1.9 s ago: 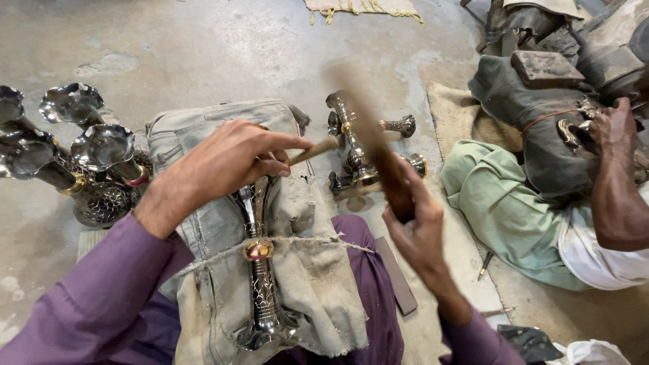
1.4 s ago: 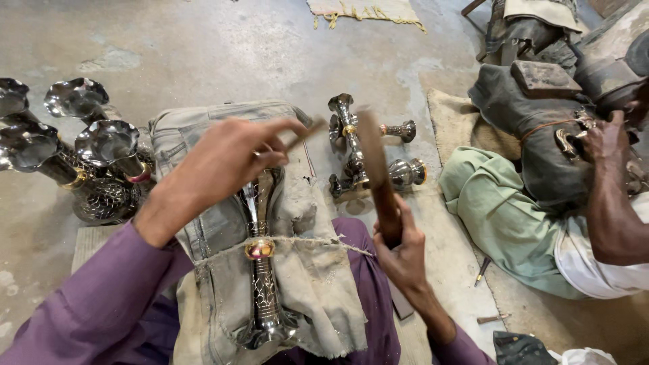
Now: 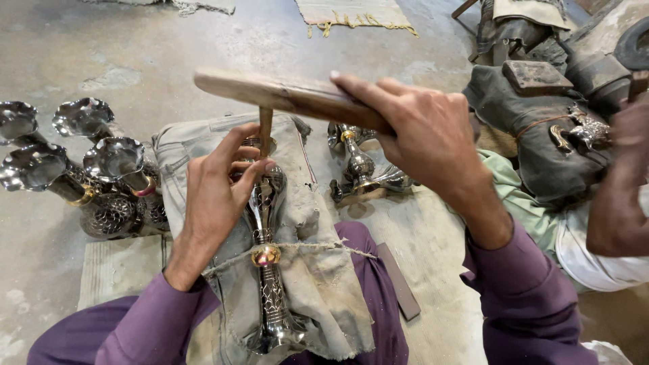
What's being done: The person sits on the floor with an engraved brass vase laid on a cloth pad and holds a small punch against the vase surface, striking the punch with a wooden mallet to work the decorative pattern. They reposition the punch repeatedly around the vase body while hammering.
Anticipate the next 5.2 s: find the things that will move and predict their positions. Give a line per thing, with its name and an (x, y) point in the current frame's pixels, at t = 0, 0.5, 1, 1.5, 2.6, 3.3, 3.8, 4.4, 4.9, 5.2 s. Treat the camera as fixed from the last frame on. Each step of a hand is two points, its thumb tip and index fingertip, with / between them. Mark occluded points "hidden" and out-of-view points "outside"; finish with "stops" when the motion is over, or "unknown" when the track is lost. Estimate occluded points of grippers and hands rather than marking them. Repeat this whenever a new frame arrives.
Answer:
flat wooden mallet: (309, 99) (288, 110) (308, 115) (335, 134) (345, 192) (344, 111) (302, 100) (264, 57) (321, 91) (370, 106)
small engraving punch: (265, 137) (246, 147) (266, 143) (292, 155) (286, 146) (285, 145) (258, 145) (247, 155) (274, 151) (289, 160)
left hand: (270, 160)/(259, 127) (265, 164)/(241, 136) (272, 166)/(263, 135) (284, 174)/(298, 143) (275, 167)/(290, 132) (276, 166)/(287, 134) (265, 168)/(256, 135) (263, 172)/(242, 142) (269, 173)/(267, 138) (279, 183)/(289, 147)
right hand: (381, 118)/(346, 79) (355, 112)/(320, 81) (383, 135)/(353, 96) (387, 178)/(380, 140) (373, 224)/(364, 186) (402, 156)/(388, 106) (383, 120)/(355, 77) (346, 116)/(312, 63) (386, 137)/(373, 90) (388, 174)/(387, 131)

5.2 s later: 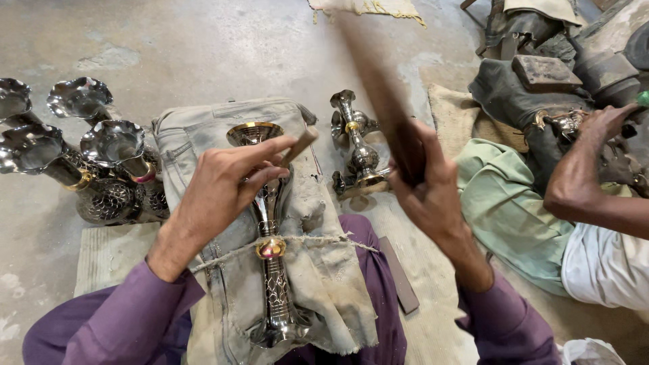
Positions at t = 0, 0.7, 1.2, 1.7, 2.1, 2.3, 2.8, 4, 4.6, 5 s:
flat wooden mallet: (380, 96) (365, 158) (364, 134) (346, 116) (398, 79) (384, 86) (428, 64) (262, 40) (288, 120) (343, 68)
small engraving punch: (295, 150) (285, 137) (291, 138) (295, 141) (297, 143) (296, 142) (286, 145) (246, 154) (257, 159) (279, 156)
left hand: (284, 173)/(295, 137) (279, 161)/(287, 123) (277, 165)/(293, 126) (282, 164)/(295, 127) (284, 168)/(297, 129) (283, 166)/(295, 127) (275, 168)/(281, 128) (265, 171)/(240, 141) (265, 170)/(250, 143) (273, 177)/(275, 142)
right hand: (395, 168)/(397, 123) (390, 206)/(395, 167) (394, 187)/(395, 143) (407, 166)/(393, 114) (394, 152)/(409, 96) (403, 148)/(414, 91) (403, 141)/(446, 67) (345, 110)/(322, 28) (371, 120)/(332, 91) (381, 138)/(385, 84)

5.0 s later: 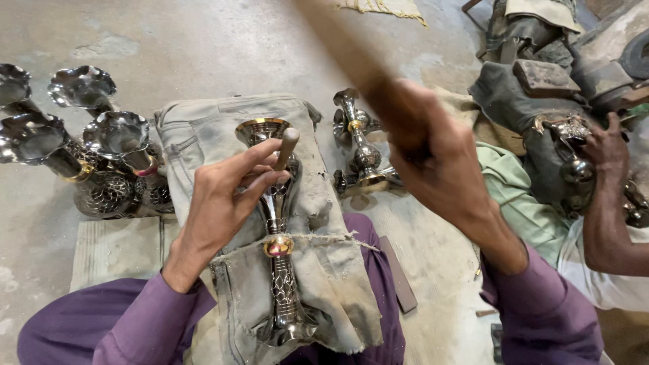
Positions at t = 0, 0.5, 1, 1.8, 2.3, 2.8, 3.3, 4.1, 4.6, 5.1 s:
flat wooden mallet: (355, 66) (345, 133) (339, 155) (351, 178) (350, 131) (338, 120) (347, 125) (332, 111) (305, 116) (265, 102)
small engraving punch: (285, 153) (287, 158) (304, 175) (292, 143) (296, 146) (300, 147) (296, 150) (278, 147) (251, 157) (234, 160)
left hand: (279, 174)/(282, 138) (277, 175)/(283, 139) (287, 186)/(312, 165) (281, 168)/(294, 128) (283, 168)/(299, 130) (285, 170)/(300, 131) (285, 173)/(299, 134) (271, 167)/(272, 131) (263, 171)/(245, 140) (258, 174)/(227, 156)
right hand: (390, 137)/(398, 84) (406, 177)/(394, 130) (405, 202)/(404, 173) (383, 215)/(377, 174) (416, 186)/(411, 134) (408, 175)/(394, 120) (412, 172)/(399, 125) (422, 134)/(396, 93) (383, 112)/(337, 79) (350, 107)/(296, 66)

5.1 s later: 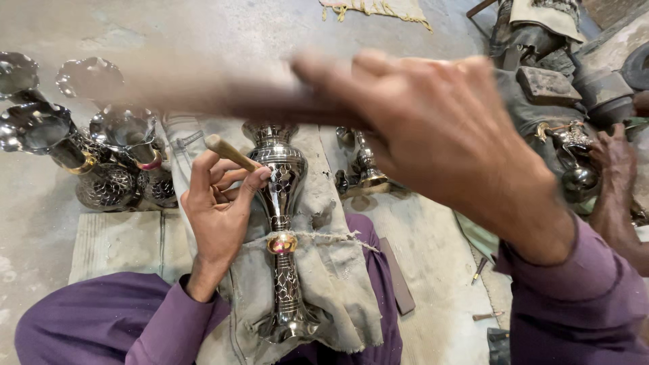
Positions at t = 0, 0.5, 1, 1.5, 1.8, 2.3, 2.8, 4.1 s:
flat wooden mallet: (274, 99) (296, 66) (401, 147) (384, 204) (381, 225) (254, 333) (355, 241) (428, 148)
small engraving punch: (238, 157) (268, 154) (303, 171) (317, 194) (240, 207) (232, 265) (209, 222) (318, 151)
left hand: (261, 171)/(232, 153) (269, 173)/(262, 142) (285, 186)/(301, 160) (286, 194)/(312, 185) (248, 225)/(238, 188) (260, 284)/(232, 257) (225, 242)/(207, 208) (295, 171)/(319, 146)
right hand: (358, 108)/(306, 64) (386, 134)/(382, 72) (409, 189)/(428, 146) (406, 204)/(414, 185) (371, 276)/(376, 256) (322, 328)/(316, 305) (352, 303)/(355, 271) (384, 220)/(403, 193)

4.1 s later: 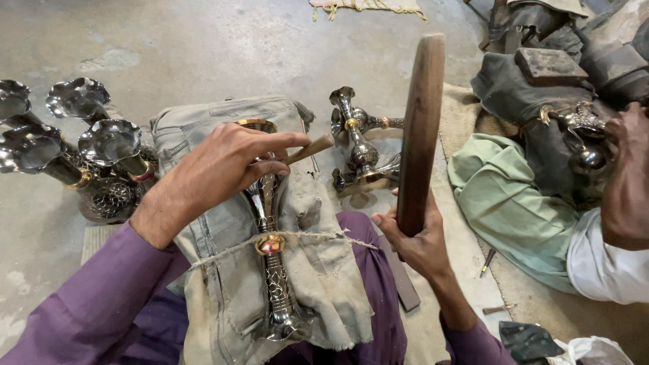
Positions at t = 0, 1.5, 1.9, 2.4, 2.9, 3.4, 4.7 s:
flat wooden mallet: (420, 140) (453, 97) (432, 92) (396, 73) (397, 54) (306, 122) (307, 129)
small engraving punch: (306, 151) (298, 154) (300, 154) (290, 150) (277, 152) (268, 158) (270, 166)
left hand: (284, 173)/(307, 146) (285, 176)/(299, 140) (287, 176)/(300, 139) (277, 172)/(284, 130) (277, 172)/(272, 137) (270, 169)/(259, 138) (277, 181)/(264, 149)
right hand: (380, 216)/(397, 188) (418, 191)/(449, 151) (425, 182)/(450, 126) (407, 157)/(425, 88) (397, 143)/(423, 65) (393, 125)/(345, 96) (384, 125)/(339, 99)

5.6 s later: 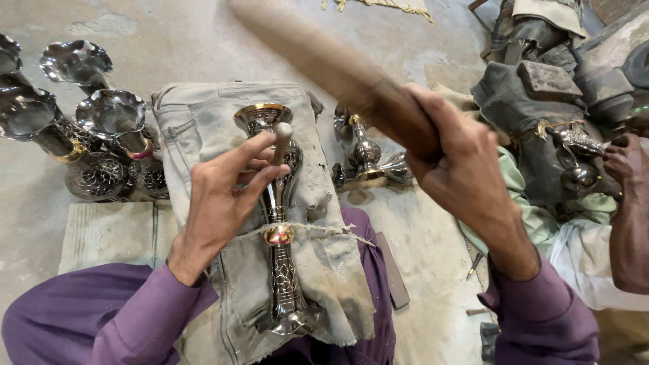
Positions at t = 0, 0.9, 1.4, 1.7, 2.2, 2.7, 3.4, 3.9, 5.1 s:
flat wooden mallet: (345, 77) (437, 213) (406, 171) (360, 156) (336, 122) (316, 110) (310, 117) (429, 208) (381, 177)
small engraving punch: (281, 148) (327, 184) (280, 151) (274, 145) (276, 151) (270, 148) (246, 150) (306, 165) (304, 163)
left hand: (278, 167)/(274, 130) (291, 184)/(329, 169) (277, 166)/(292, 138) (270, 167)/(275, 123) (271, 169)/(278, 133) (265, 169)/(268, 135) (259, 170)/(241, 139) (287, 184)/(305, 158) (284, 181)/(307, 160)
right hand: (407, 138)/(404, 82) (401, 208)/(410, 216) (396, 206)/(406, 194) (393, 197)/(392, 155) (417, 134)/(402, 102) (388, 114)/(357, 84) (375, 126)/(342, 88) (340, 244)/(356, 231) (368, 225)/(387, 205)

